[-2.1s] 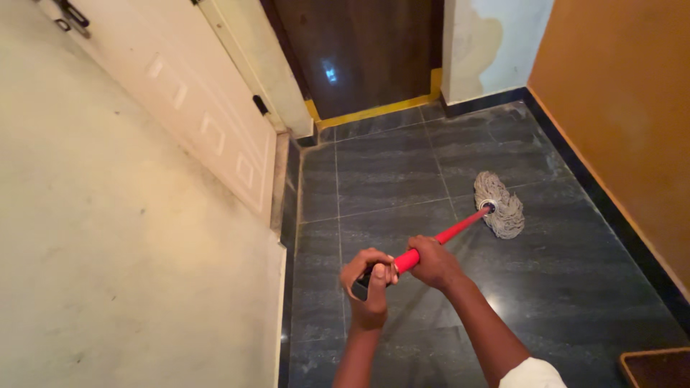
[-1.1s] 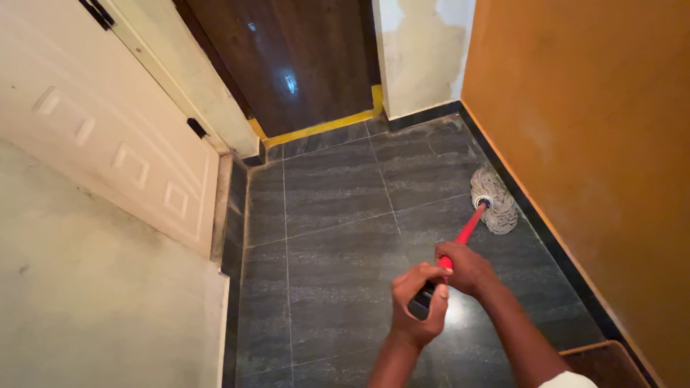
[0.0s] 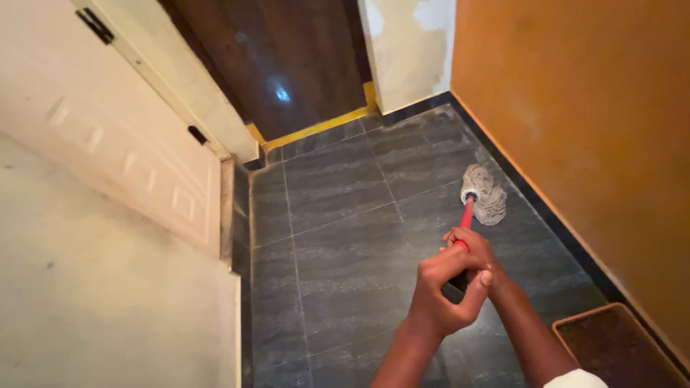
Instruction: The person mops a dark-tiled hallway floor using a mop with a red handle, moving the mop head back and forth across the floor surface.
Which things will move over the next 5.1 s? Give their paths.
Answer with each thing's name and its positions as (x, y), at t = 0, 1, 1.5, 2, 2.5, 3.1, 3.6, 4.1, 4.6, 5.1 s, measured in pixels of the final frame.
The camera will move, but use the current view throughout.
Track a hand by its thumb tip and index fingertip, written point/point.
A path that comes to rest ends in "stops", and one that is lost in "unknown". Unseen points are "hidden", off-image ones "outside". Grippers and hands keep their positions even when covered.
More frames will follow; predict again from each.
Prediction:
red-handled string mop: (467, 218) (356, 245) (311, 260) (271, 276) (227, 295) (177, 316) (120, 343) (57, 360) (73, 355) (89, 360)
left hand: (486, 274)/(481, 273) (304, 284)/(309, 281) (228, 291)/(237, 291) (160, 306)/(169, 302) (89, 328)/(105, 320) outside/(24, 346) outside outside outside outside
right hand: (447, 248)/(451, 248) (349, 268)/(352, 265) (297, 281)/(298, 264) (262, 297)/(261, 287) (216, 316)/(218, 306) (173, 336)/(174, 327) (124, 363)/(124, 355) outside (117, 387)/(122, 370) (128, 384)/(129, 375)

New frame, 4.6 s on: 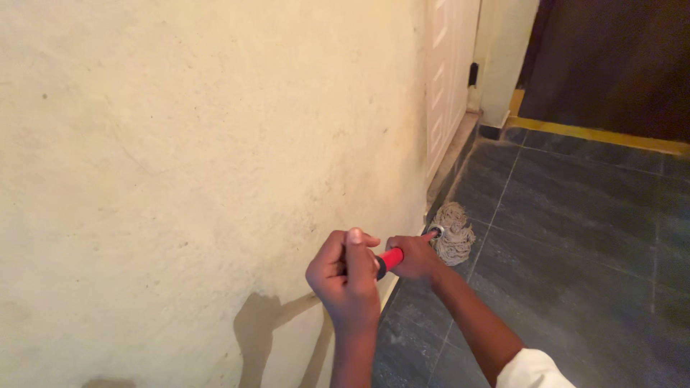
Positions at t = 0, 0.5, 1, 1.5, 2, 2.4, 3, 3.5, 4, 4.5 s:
red-handled string mop: (428, 236) (439, 250) (454, 256) (482, 265) (520, 282) (561, 295) (627, 322) outside outside outside
left hand: (358, 232)/(377, 246) (344, 234)/(365, 250) (350, 232)/(376, 250) (371, 237)/(397, 260) (420, 249)/(442, 273) (458, 261)/(475, 287) (514, 279)/(530, 307) (605, 291)/(617, 324) (679, 332)/(687, 368) outside
right hand: (386, 266)/(393, 256) (394, 271)/(396, 264) (402, 273)/(405, 267) (417, 279)/(420, 272) (441, 289)/(445, 281) (467, 295)/(472, 290) (515, 314)/(517, 304) (566, 322)/(567, 315) (612, 348)/(614, 342) (678, 372)/(686, 367)

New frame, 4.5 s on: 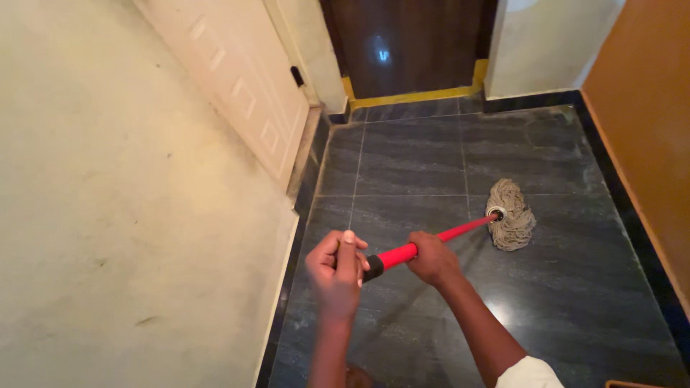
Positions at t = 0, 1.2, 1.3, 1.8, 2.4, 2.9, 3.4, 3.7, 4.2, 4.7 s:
red-handled string mop: (455, 232) (566, 174) (572, 173) (588, 168) (629, 207) (616, 233) (578, 239) (547, 238) (507, 240) (475, 235)
left hand: (348, 232)/(361, 251) (480, 134)/(488, 152) (486, 134)/(494, 151) (519, 145)/(525, 160) (582, 212)/(587, 228) (617, 276)/(615, 286) (530, 280)/(532, 293) (495, 275)/(500, 288) (447, 264)/(456, 280) (416, 254)/(424, 271)
right hand: (407, 254)/(411, 248) (504, 200)/(509, 195) (512, 200)/(516, 195) (530, 201)/(533, 197) (560, 244)/(567, 236) (549, 268)/(556, 257) (513, 270)/(520, 263) (490, 269)/(496, 262) (457, 270)/(467, 260) (432, 265)/(443, 256)

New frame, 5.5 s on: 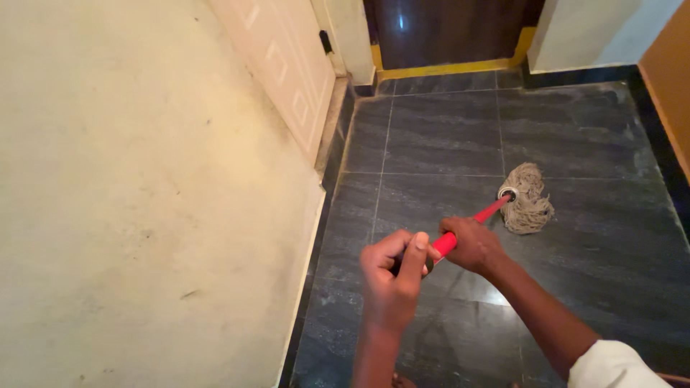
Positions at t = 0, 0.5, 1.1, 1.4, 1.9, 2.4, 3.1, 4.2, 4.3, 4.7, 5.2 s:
red-handled string mop: (486, 213) (432, 214) (380, 226) (349, 224) (312, 222) (291, 218) (275, 233) (344, 238) (354, 236) (384, 238) (431, 236)
left hand: (423, 236)/(435, 259) (353, 241)/(369, 262) (288, 259)/(309, 278) (262, 265)/(284, 282) (235, 267)/(255, 280) (233, 270)/(251, 283) (212, 295)/(226, 289) (277, 313)/(296, 315) (299, 312)/(317, 314) (344, 312)/(361, 315) (401, 315)/(418, 322)
right hand: (434, 251)/(448, 240) (401, 249)/(404, 237) (359, 263)/(358, 246) (333, 262)/(336, 244) (305, 261)/(308, 253) (292, 265)/(294, 254) (283, 286)/(279, 272) (330, 293)/(332, 279) (340, 293)/(343, 277) (358, 293)/(360, 280) (394, 289)/(395, 276)

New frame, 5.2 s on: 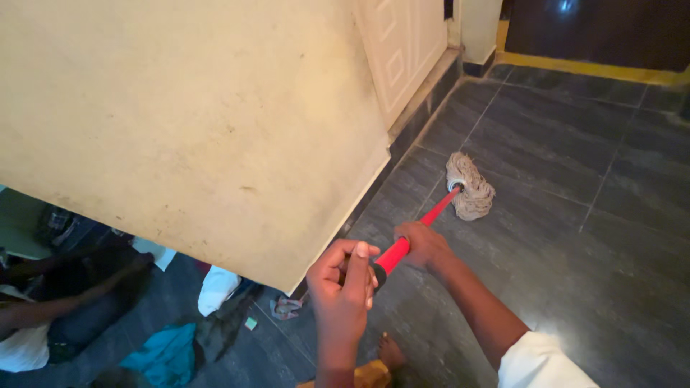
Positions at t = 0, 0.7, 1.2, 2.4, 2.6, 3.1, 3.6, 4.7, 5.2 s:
red-handled string mop: (434, 212) (458, 233) (488, 244) (650, 281) (662, 286) (686, 289) outside (686, 286) (630, 267)
left hand: (362, 244)/(375, 256) (377, 258)/(390, 268) (373, 249)/(387, 262) (542, 265)/(549, 284) (551, 271)/(558, 290) (580, 263)/(585, 281) (649, 264)/(654, 282) (589, 263)/(598, 282) (546, 234)/(554, 249)
right hand: (396, 254)/(402, 245) (410, 265)/(418, 257) (431, 265)/(435, 259) (542, 283)/(550, 277) (551, 287)/(556, 282) (568, 286)/(575, 282) (618, 292)/(627, 283) (585, 299)/(595, 290) (553, 281)/(558, 272)

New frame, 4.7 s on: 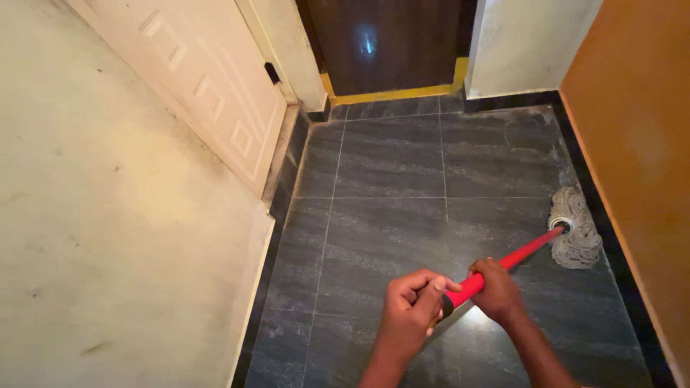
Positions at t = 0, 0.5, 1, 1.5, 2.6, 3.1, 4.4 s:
red-handled string mop: (519, 254) (477, 258) (420, 276) (367, 285) (274, 297) (235, 302) (131, 293)
left hand: (439, 279)/(454, 292) (391, 273)/(404, 283) (308, 284)/(322, 292) (234, 305)/(250, 309) (105, 347)/(129, 349) (64, 376)/(90, 378) (2, 357)/(20, 367)
right hand: (469, 286)/(473, 275) (440, 283)/(441, 274) (399, 288)/(397, 279) (356, 294)/(353, 287) (274, 315)/(271, 305) (241, 325)/(241, 315) (152, 332)/(165, 326)

